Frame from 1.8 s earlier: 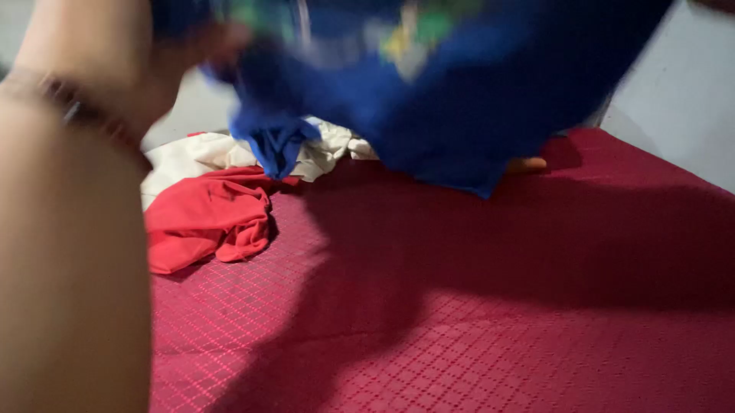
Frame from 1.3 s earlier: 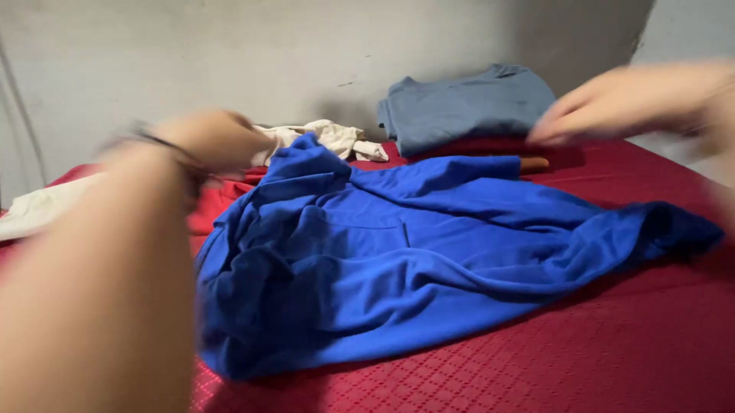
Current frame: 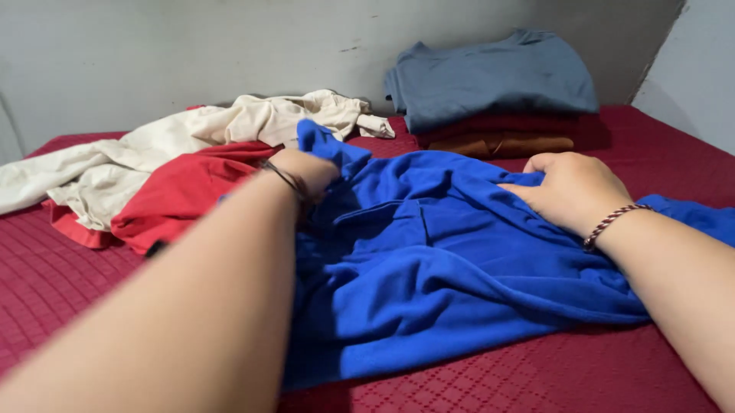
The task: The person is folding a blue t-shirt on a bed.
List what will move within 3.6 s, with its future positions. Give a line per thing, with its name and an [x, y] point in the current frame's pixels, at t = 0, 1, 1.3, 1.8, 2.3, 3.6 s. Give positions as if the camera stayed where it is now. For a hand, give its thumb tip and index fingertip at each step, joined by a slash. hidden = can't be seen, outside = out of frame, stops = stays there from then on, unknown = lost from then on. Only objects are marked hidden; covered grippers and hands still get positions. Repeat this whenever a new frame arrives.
blue t-shirt with green print: [442, 264] [481, 186] [469, 201] [463, 203] [478, 200] [493, 191]
left hand: [331, 165]/[324, 174] [327, 115]/[276, 51] [343, 192]/[329, 175] [267, 179]/[278, 154] [339, 237]/[302, 195] [354, 193]/[345, 122]
right hand: [499, 190]/[526, 186] [583, 83]/[615, 52] [523, 177]/[541, 158] [514, 163]/[527, 142] [378, 214]/[386, 186] [368, 189]/[372, 158]

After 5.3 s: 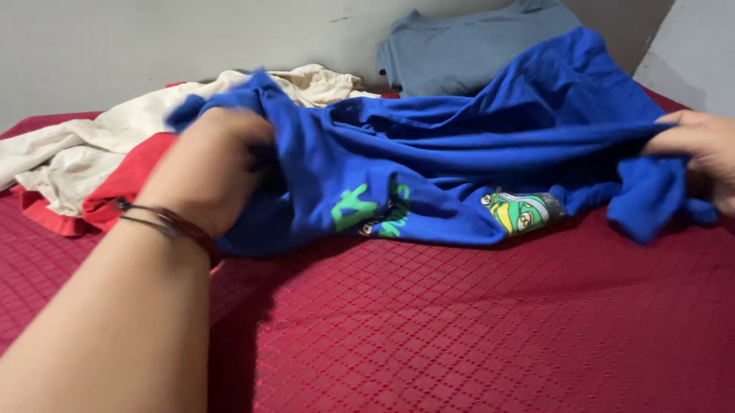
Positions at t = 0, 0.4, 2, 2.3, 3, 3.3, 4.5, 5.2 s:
blue t-shirt with green print: [448, 161] [449, 164] [443, 158] [439, 165] [430, 164] [430, 180] [382, 214] [435, 176]
left hand: [244, 104]/[252, 118] [326, 200]/[271, 145] [141, 113]/[145, 89] [198, 192]/[215, 187] [103, 137]/[138, 110] [132, 216]/[168, 182] [188, 209]/[179, 200] [265, 183]/[230, 169]

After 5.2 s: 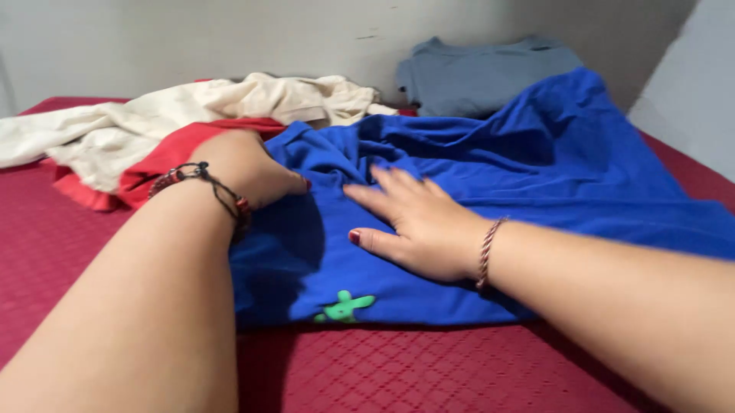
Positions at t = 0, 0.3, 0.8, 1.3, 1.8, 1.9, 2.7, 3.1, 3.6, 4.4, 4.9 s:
blue t-shirt with green print: [471, 195] [465, 197] [457, 207] [418, 229] [419, 223] [419, 222] [413, 239] [409, 247] [408, 258] [474, 199] [474, 196]
left hand: [300, 186]/[264, 169] [219, 136]/[219, 118] [246, 130]/[233, 114] [241, 102]/[270, 110] [232, 106]/[247, 123] [230, 105]/[251, 132] [248, 174]/[268, 130] [210, 186]/[245, 146] [230, 174]/[217, 176] [248, 140]/[252, 130] [209, 115]/[195, 121]
right hand: [360, 239]/[349, 189] [357, 253]/[348, 199] [336, 189]/[350, 174] [333, 170]/[343, 159] [328, 136]/[339, 146] [331, 135]/[338, 145] [370, 196]/[365, 183] [383, 205]/[370, 203] [366, 216]/[350, 192] [366, 222]/[358, 208] [373, 218]/[361, 205]

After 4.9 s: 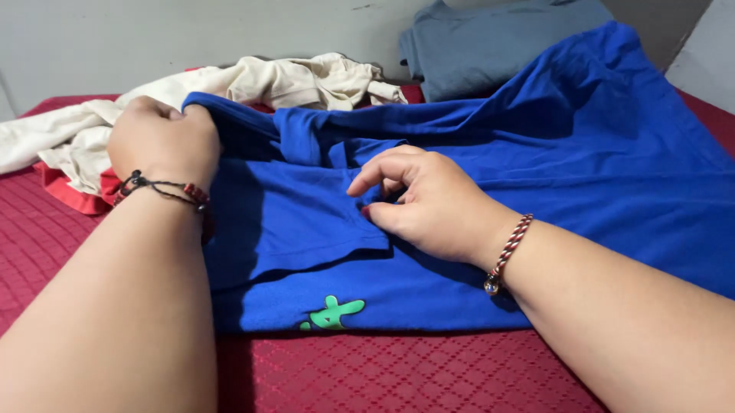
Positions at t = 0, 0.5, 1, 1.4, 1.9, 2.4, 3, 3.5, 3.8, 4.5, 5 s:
blue t-shirt with green print: [488, 184] [474, 180] [437, 203] [449, 193] [442, 193] [435, 197] [430, 195] [426, 190] [427, 188] [429, 223] [427, 223]
left hand: [189, 113]/[176, 120] [286, 134]/[216, 106] [271, 195]/[255, 176] [247, 167]/[225, 152] [193, 189]/[189, 178] [204, 209]/[215, 223] [151, 247]/[162, 252] [129, 266]/[144, 277] [100, 256]/[102, 265] [283, 226]/[273, 200] [297, 190]/[276, 198]
right hand: [372, 216]/[357, 202] [373, 216]/[345, 210] [464, 198]/[507, 198] [517, 200]/[525, 184] [712, 171]/[723, 165] [720, 172]/[730, 163] [717, 154]/[705, 162] [716, 125]/[709, 118] [708, 136]/[708, 110] [541, 209]/[556, 194] [534, 200]/[559, 200]

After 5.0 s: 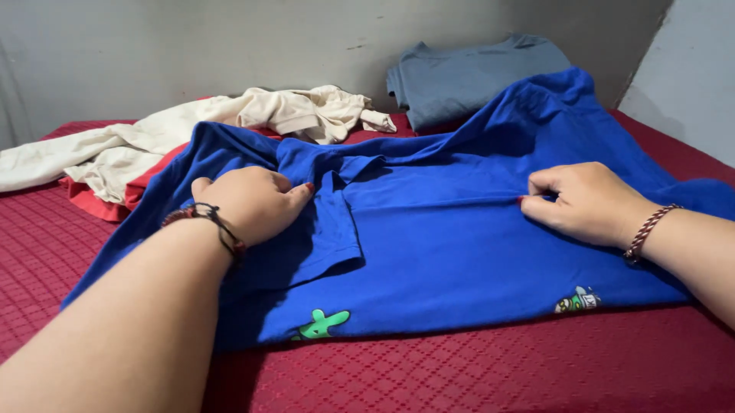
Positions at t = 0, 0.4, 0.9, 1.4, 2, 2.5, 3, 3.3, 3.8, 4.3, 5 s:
blue t-shirt with green print: [425, 224] [415, 219] [404, 219] [399, 222] [406, 232] [409, 225] [413, 235] [410, 235] [417, 241] [415, 239] [417, 231]
left hand: [310, 192]/[289, 201] [312, 189]/[282, 178] [262, 120]/[259, 118] [212, 91]/[216, 108] [227, 112]/[239, 122] [237, 124]/[250, 118] [236, 150]/[240, 142] [251, 133]/[256, 141] [239, 148]/[240, 150] [203, 144]/[213, 149] [224, 150]/[218, 135]
right hand: [519, 205]/[541, 206] [483, 183]/[491, 177] [475, 155]/[470, 107] [532, 143]/[535, 135] [546, 150]/[542, 136] [610, 138]/[594, 133] [632, 160]/[608, 162] [591, 142]/[603, 153] [595, 137]/[603, 165] [644, 146]/[643, 162] [608, 172]/[610, 164]

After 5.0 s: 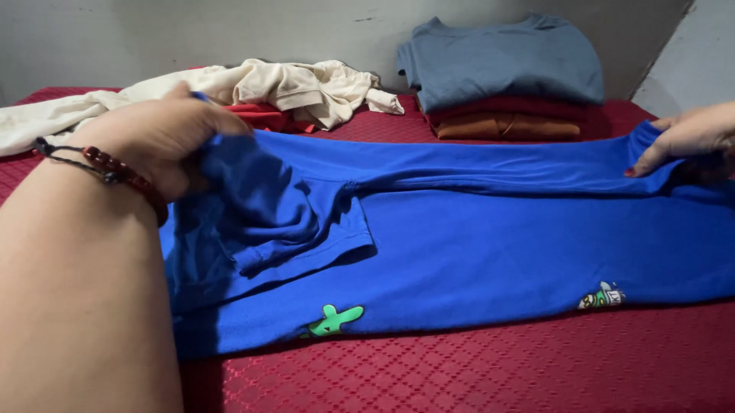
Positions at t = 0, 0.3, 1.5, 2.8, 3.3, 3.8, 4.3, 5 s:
blue t-shirt with green print: [436, 224] [439, 224] [438, 226] [427, 226] [413, 268] [385, 249] [382, 249] [375, 261]
left hand: [240, 129]/[230, 110] [253, 144]/[234, 109] [186, 121]/[189, 84] [170, 149]/[161, 142] [177, 115]/[185, 99] [179, 137]/[200, 112] [228, 168]/[241, 148] [223, 171]/[246, 142]
right hand: [633, 169]/[634, 160] [590, 155]/[629, 100] [663, 138]/[684, 143] [400, 173]/[404, 143] [265, 235]/[274, 210] [302, 156]/[295, 163] [311, 157]/[309, 147] [294, 195]/[278, 176]

